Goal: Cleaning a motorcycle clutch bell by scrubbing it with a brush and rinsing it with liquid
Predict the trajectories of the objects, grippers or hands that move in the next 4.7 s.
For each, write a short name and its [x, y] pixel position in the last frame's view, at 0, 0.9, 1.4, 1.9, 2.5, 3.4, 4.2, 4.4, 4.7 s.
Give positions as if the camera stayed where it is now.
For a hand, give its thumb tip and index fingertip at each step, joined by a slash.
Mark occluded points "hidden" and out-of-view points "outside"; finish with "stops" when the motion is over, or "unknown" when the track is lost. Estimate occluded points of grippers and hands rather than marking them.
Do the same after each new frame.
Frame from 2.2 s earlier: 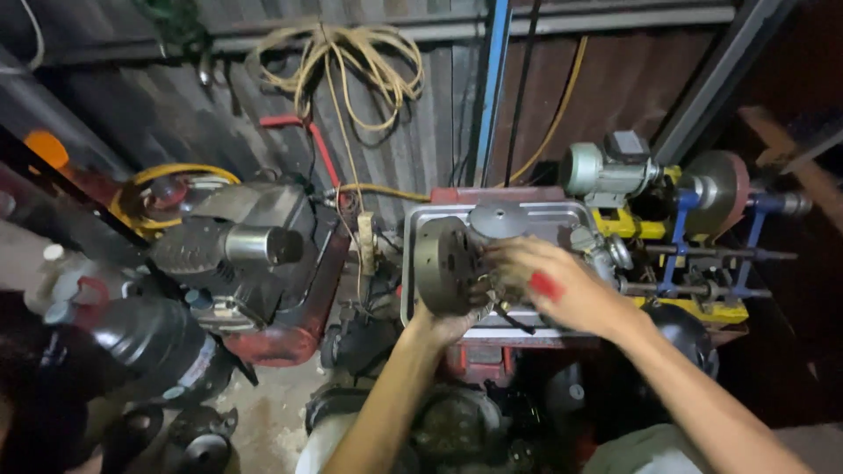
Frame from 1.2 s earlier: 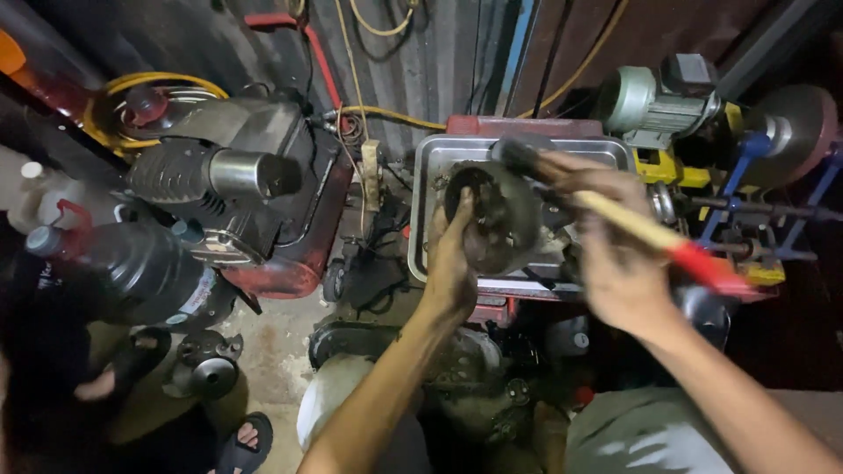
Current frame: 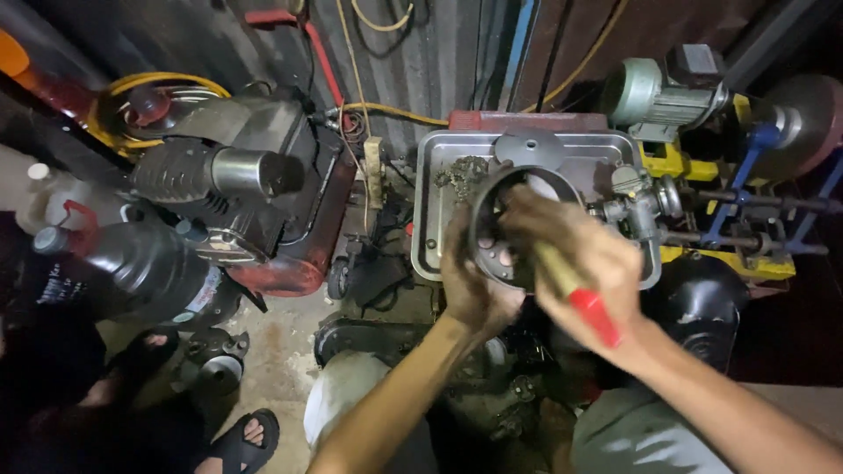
round metal clutch bell: [524, 226] [511, 228] [513, 232] [527, 245] [519, 237] [515, 236] [512, 232] [524, 234] [509, 233]
wooden brush with red-tipped handle: [558, 270] [534, 323] [580, 281] [591, 278] [581, 296] [592, 266] [550, 306] [564, 313] [597, 267]
left hand: [462, 209]/[511, 186] [452, 211]/[496, 181] [450, 209]/[509, 188] [463, 218]/[512, 207] [453, 216]/[501, 205] [453, 212]/[507, 194] [449, 212]/[485, 187] [458, 218]/[497, 228] [445, 212]/[490, 190]
right hand: [529, 238]/[510, 224] [577, 312]/[503, 296] [567, 259]/[538, 240] [552, 262]/[529, 247] [534, 284]/[509, 267] [598, 271]/[544, 233] [575, 307]/[533, 281] [550, 294]/[505, 290] [601, 247]/[548, 233]

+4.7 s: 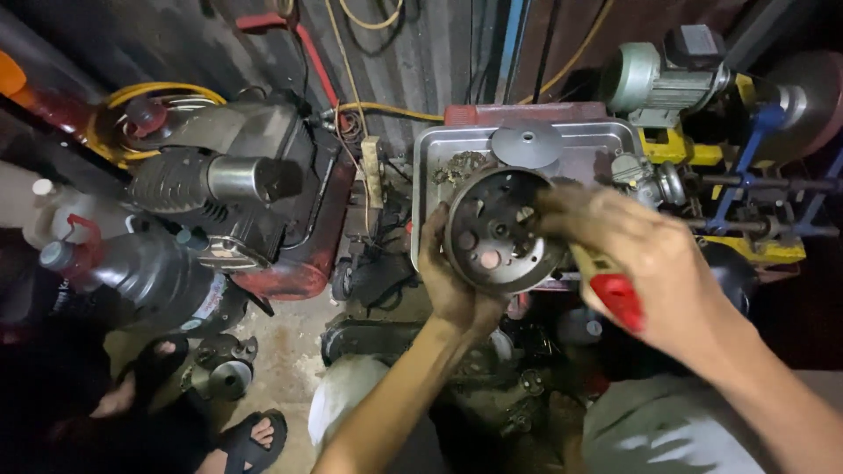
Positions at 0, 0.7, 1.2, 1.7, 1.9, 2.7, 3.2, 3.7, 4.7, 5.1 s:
round metal clutch bell: [504, 230] [504, 229] [513, 234] [515, 237] [506, 231] [513, 231] [507, 230] [509, 231] [506, 234] [523, 236]
wooden brush with red-tipped handle: [593, 263] [554, 289] [581, 257] [578, 279] [552, 290] [541, 318] [539, 317] [558, 292] [595, 275] [555, 292]
left hand: [439, 212]/[484, 188] [442, 208]/[479, 181] [449, 211]/[496, 192] [451, 212]/[507, 199] [444, 210]/[488, 189] [446, 218]/[489, 200] [444, 211]/[485, 187] [447, 212]/[493, 188] [442, 213]/[496, 190] [454, 215]/[525, 219]
right hand: [597, 243]/[542, 231] [587, 280]/[534, 259] [586, 245]/[544, 230] [575, 250]/[523, 246] [591, 290]/[532, 261] [559, 311]/[498, 299] [574, 304]/[517, 290] [597, 288]/[536, 258] [574, 247]/[546, 232] [524, 283]/[497, 281]

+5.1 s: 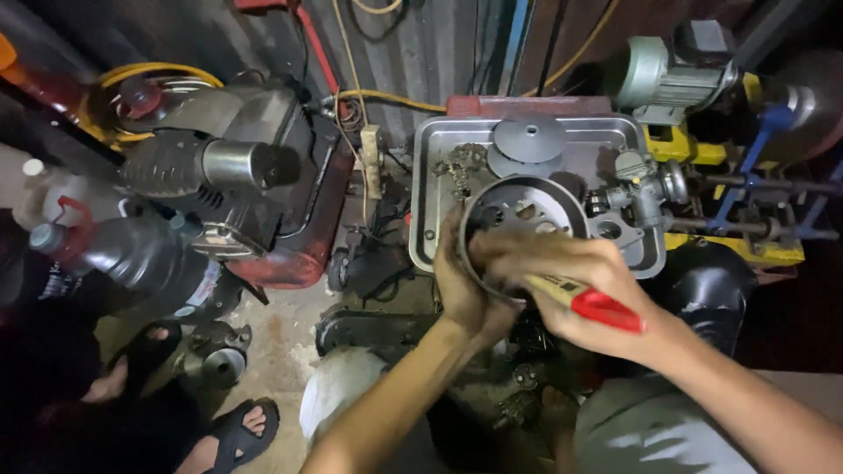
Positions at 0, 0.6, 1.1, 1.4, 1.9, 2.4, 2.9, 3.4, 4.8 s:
round metal clutch bell: [523, 229] [528, 253] [536, 230] [524, 242] [526, 240] [481, 214] [438, 266] [542, 235] [472, 223]
wooden brush with red-tipped handle: [556, 287] [593, 285] [576, 325] [662, 268] [590, 300] [675, 218] [528, 225] [611, 204] [507, 200]
left hand: [454, 207]/[525, 212] [466, 206]/[533, 204] [464, 212]/[523, 217] [459, 201]/[521, 198] [460, 204]/[529, 198] [402, 195]/[462, 171] [389, 246]/[415, 232] [461, 245]/[450, 202] [458, 276]/[435, 250]
right hand: [524, 277]/[496, 275] [555, 262]/[536, 249] [538, 313]/[512, 298] [595, 255]/[563, 260] [567, 300]/[521, 295] [634, 234]/[591, 232] [521, 241]/[524, 258] [590, 241]/[605, 253] [494, 230]/[508, 213]

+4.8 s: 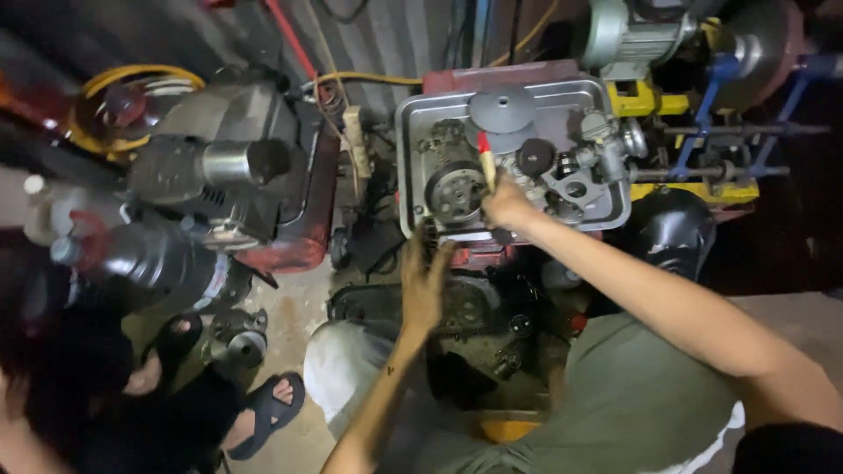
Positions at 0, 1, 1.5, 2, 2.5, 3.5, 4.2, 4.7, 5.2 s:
round metal clutch bell: [458, 194] [448, 196] [441, 198] hidden hidden hidden hidden hidden hidden
wooden brush with red-tipped handle: [489, 169] [495, 163] [464, 141] [439, 178] [452, 182] [501, 156] [686, 86] [688, 52] [619, 89]
finned metal pulley face: [502, 107] [502, 107] [502, 107] [502, 107] [502, 107] [502, 107] [502, 114] [490, 108] [502, 170]
conical metal pulley face: hidden [469, 191] [462, 171] [438, 195] [450, 188] stops
left hand: [448, 244]/[426, 223] [439, 173]/[455, 173] [411, 199]/[402, 186] [433, 201]/[416, 189] [447, 194]/[433, 194] [452, 191]/[424, 148] [512, 138]/[509, 92] [470, 105]/[480, 109] [455, 145]/[516, 135]
right hand: [479, 198]/[491, 180] [459, 237]/[479, 149] [460, 217]/[470, 134] [463, 220]/[454, 168] [483, 218]/[463, 167] [501, 191]/[493, 171] [664, 113]/[614, 114] [647, 125]/[641, 89] [579, 137]/[588, 108]

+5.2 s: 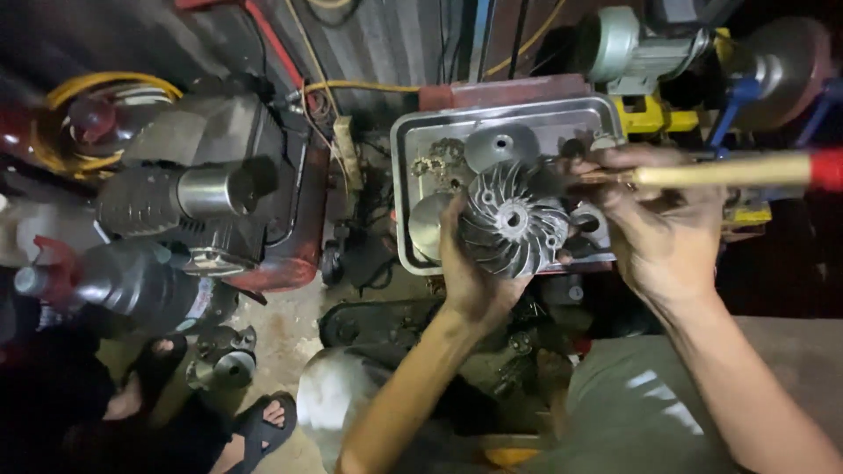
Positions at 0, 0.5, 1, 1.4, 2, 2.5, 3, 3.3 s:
wooden brush with red-tipped handle: [678, 174] [587, 249] [762, 210] [610, 263] [463, 218] stops
finned metal pulley face: [514, 219] [495, 225] [476, 232] [529, 299] [490, 262] [501, 241] [509, 247] [520, 251]
dark bottle with red cap: [582, 348] [582, 348] [582, 348] [579, 346] [577, 343] [575, 341] [589, 350] [657, 335]
left hand: [462, 192]/[530, 179] [441, 211]/[498, 190] [422, 221]/[475, 189] [467, 263]/[494, 266] [436, 234]/[466, 244] [446, 232]/[475, 211] [464, 228]/[501, 206] [473, 228]/[537, 204]
right hand: [607, 195]/[619, 163] [537, 256]/[528, 255] [696, 189]/[693, 208] [612, 295]/[603, 250] [609, 337]/[591, 333] [546, 313]/[539, 322] [602, 346]/[586, 342] [698, 324]/[653, 301]

